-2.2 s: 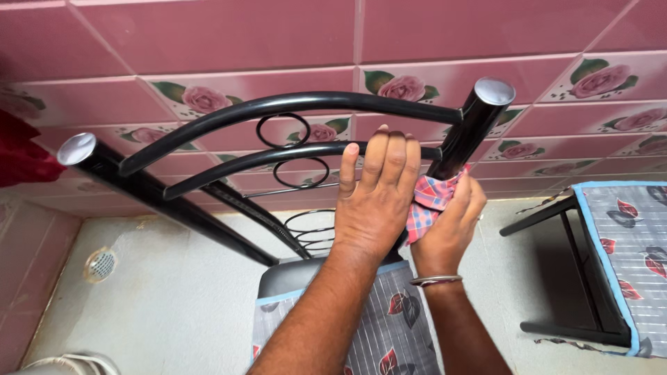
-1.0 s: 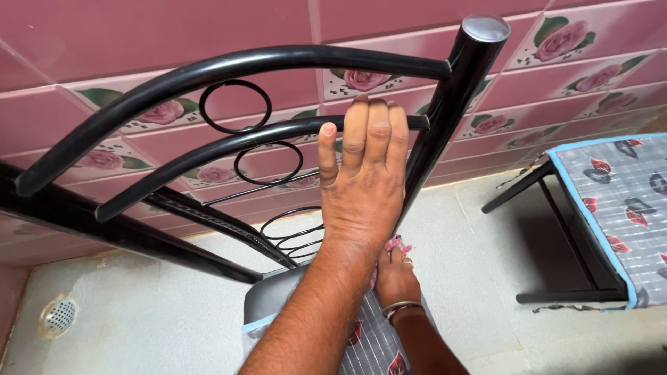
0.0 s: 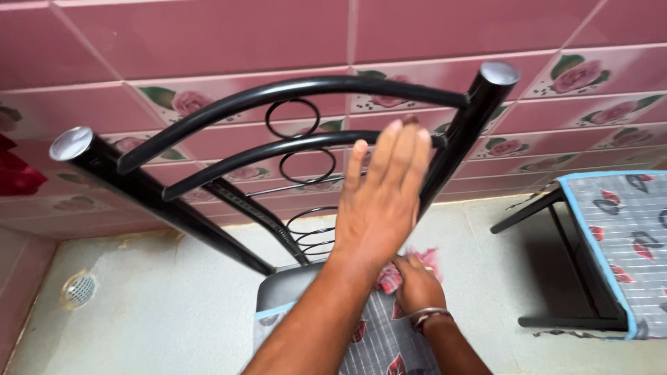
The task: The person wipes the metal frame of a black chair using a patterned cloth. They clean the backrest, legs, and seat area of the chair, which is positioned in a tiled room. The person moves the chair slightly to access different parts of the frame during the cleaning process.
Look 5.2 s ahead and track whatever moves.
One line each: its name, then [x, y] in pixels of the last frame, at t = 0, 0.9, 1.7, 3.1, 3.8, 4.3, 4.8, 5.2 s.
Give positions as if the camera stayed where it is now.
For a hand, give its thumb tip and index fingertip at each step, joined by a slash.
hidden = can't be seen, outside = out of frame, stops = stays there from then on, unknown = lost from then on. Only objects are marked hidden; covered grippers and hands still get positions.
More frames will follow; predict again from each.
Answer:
black metal chair with patterned seat: [307, 229] [340, 235] [325, 250] [308, 250] [266, 273] outside outside outside
red plaid cloth: [409, 269] [308, 274] [376, 360] [338, 369] outside outside outside outside
left hand: [407, 191]/[422, 145] [288, 371]/[291, 336] outside/[250, 361] [258, 156]/[232, 134] [192, 198]/[164, 192] outside/[144, 358] [175, 329]/[178, 298] [232, 247]/[268, 240]
right hand: [407, 281]/[395, 254] [298, 291]/[288, 266] [376, 371]/[383, 344] [367, 364]/outside [315, 349]/[323, 365] outside outside outside

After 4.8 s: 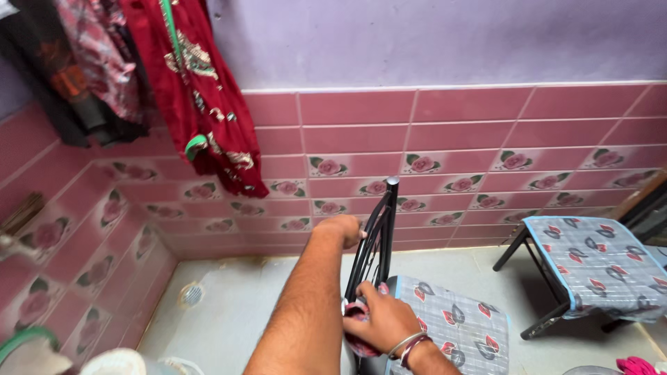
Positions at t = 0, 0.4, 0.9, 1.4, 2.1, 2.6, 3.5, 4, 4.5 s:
black metal chair with patterned seat: [391, 292] [395, 279] [401, 285] [417, 263] [403, 301] [404, 307] [384, 317] [384, 308] [382, 313]
red plaid cloth: [362, 318] [365, 290] [365, 303] [497, 338] [533, 324] [530, 320] [406, 300] [446, 299] [428, 304]
left hand: [366, 238]/[357, 235] [384, 213]/[393, 215] [383, 216]/[393, 216] [386, 256]/[376, 235] [404, 285]/[374, 287] [405, 292]/[380, 270] [365, 272]/[362, 264] [336, 274]/[336, 271] [338, 278]/[340, 275]
right hand: [343, 322]/[360, 293] [347, 313]/[357, 306] [362, 324]/[360, 315] [480, 320]/[473, 310] [508, 302]/[501, 298] [508, 295]/[496, 289] [434, 304]/[428, 270] [467, 291]/[450, 265] [431, 303]/[422, 273]

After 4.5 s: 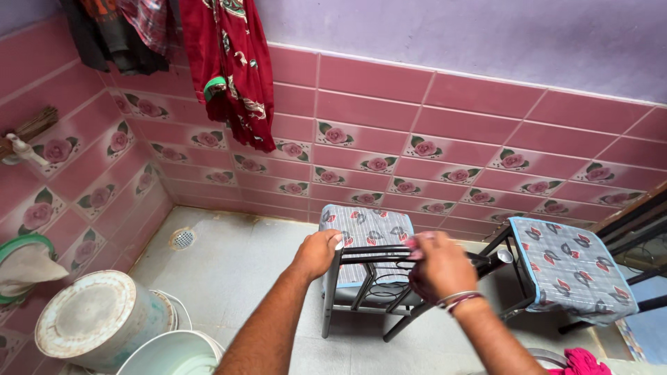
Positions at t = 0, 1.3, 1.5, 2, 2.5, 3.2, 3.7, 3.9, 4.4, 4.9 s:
black metal chair with patterned seat: [375, 273] [363, 271] [375, 277] [384, 277] [389, 275] [385, 283] [389, 277] [395, 275] [404, 280] [401, 278]
red plaid cloth: [421, 269] [393, 265] [375, 266] [412, 275] [443, 273] [448, 276] [454, 273] [457, 256] [494, 269] [491, 258]
left hand: [340, 235]/[341, 234] [340, 242]/[332, 243] [362, 252]/[339, 243] [336, 263]/[326, 249] [339, 266]/[326, 236] [339, 245]/[336, 232] [339, 242]/[335, 227] [336, 244]/[334, 226] [336, 236]/[334, 227] [341, 236]/[338, 222]
right hand: [424, 268]/[420, 240] [407, 281]/[395, 256] [387, 283]/[378, 255] [430, 283]/[423, 252] [469, 276]/[460, 244] [475, 269]/[468, 242] [472, 267]/[472, 241] [464, 263]/[469, 238] [525, 257]/[520, 233] [519, 248]/[523, 230]

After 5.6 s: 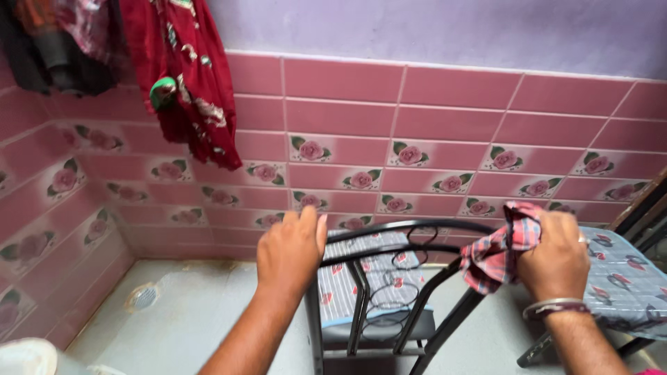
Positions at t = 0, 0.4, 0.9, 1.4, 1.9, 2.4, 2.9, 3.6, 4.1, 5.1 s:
black metal chair with patterned seat: [384, 292] [388, 279] [387, 254] [381, 298] [385, 283] [379, 286] [371, 287] stops
red plaid cloth: [498, 250] [486, 246] [488, 231] [451, 250] [398, 239] [413, 232] [373, 229] [342, 240] [381, 242] [387, 239]
left hand: [325, 219]/[308, 226] [318, 210]/[308, 225] [314, 199]/[305, 216] [315, 215]/[307, 224] [304, 209]/[306, 215] [307, 221]/[287, 200] [297, 223]/[300, 218] [288, 228]/[302, 216] [294, 223]/[298, 218] [307, 233]/[300, 216]
right hand: [528, 226]/[532, 217] [511, 231]/[519, 212] [505, 213]/[520, 214] [460, 231]/[467, 224] [394, 229]/[398, 216] [415, 220]/[415, 202] [350, 216]/[351, 205] [294, 236]/[288, 227] [335, 244]/[325, 236] [390, 224]/[393, 217]

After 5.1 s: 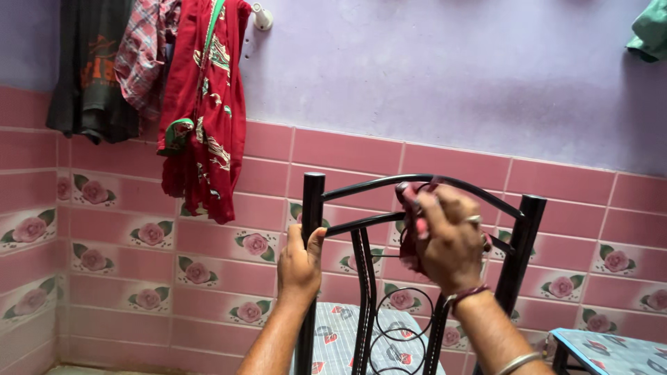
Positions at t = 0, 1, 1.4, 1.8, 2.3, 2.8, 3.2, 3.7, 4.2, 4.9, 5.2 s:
black metal chair with patterned seat: [406, 292] [408, 286] [403, 289] [410, 284] [410, 284] [410, 284] [414, 282] [406, 285] [404, 289] [403, 310] [401, 320]
red plaid cloth: [417, 229] [359, 219] [360, 297] [376, 305] [349, 309] [363, 253] [359, 266] [366, 289] [385, 265] [416, 235] [409, 255]
left hand: [321, 230]/[311, 231] [321, 227]/[309, 228] [322, 229]/[309, 228] [354, 325]/[327, 304] [333, 297]/[343, 287] [331, 261]/[307, 248] [325, 264]/[306, 260] [324, 265]/[304, 261] [324, 269]/[301, 262] [324, 268]/[296, 258] [382, 315]/[383, 278]
right hand: [419, 212]/[422, 194] [356, 238]/[356, 213] [371, 311]/[366, 304] [388, 277]/[380, 267] [370, 318]/[361, 297] [369, 273]/[366, 250] [369, 283]/[357, 258] [377, 312]/[367, 288] [389, 278]/[387, 258] [414, 256]/[416, 234] [405, 281]/[402, 260]

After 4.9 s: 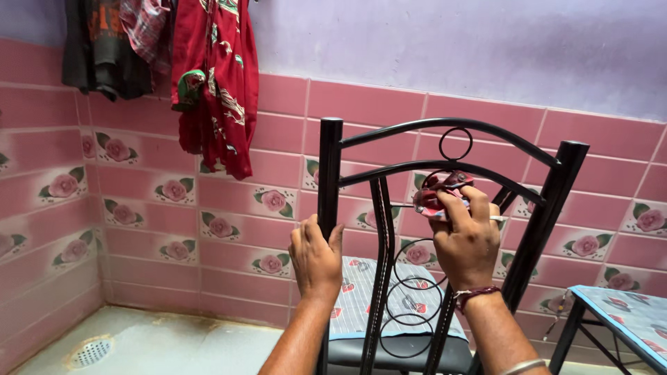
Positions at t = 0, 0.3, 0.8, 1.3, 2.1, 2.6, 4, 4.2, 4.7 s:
black metal chair with patterned seat: [422, 269] [419, 278] [413, 283] [419, 282] [420, 283] [416, 284] [424, 283] [427, 278] [424, 256]
red plaid cloth: [440, 195] [431, 215] [420, 239] [431, 238] [413, 277] [414, 274] [445, 250] [496, 203] [456, 192]
left hand: [343, 226]/[316, 216] [400, 273]/[403, 238] [385, 271]/[402, 241] [386, 274]/[402, 245] [387, 274]/[399, 245] [388, 275]/[398, 250] [406, 274]/[405, 240] [446, 267]/[448, 223] [468, 280]/[452, 240]
right hand: [436, 216]/[440, 193] [426, 241]/[424, 220] [431, 255]/[427, 235] [437, 256]/[434, 235] [410, 303]/[406, 290] [420, 297]/[416, 288] [480, 265]/[475, 249] [523, 200]/[535, 189] [480, 197]/[487, 178]

